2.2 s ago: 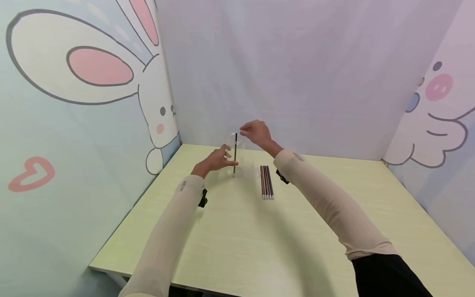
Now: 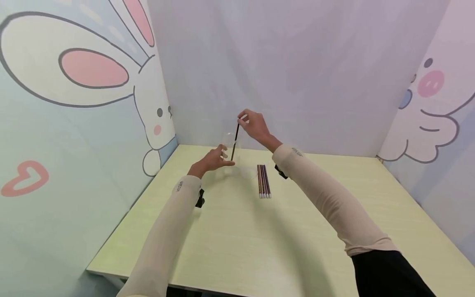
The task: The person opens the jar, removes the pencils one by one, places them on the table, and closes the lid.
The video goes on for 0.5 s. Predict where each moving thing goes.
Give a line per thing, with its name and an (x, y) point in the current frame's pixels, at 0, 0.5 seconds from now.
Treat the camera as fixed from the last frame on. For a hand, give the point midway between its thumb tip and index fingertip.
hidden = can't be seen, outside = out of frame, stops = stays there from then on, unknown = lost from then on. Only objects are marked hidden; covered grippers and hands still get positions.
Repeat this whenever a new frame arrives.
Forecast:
dark pencil: (235, 141) (240, 131)
right hand: (237, 118) (244, 106)

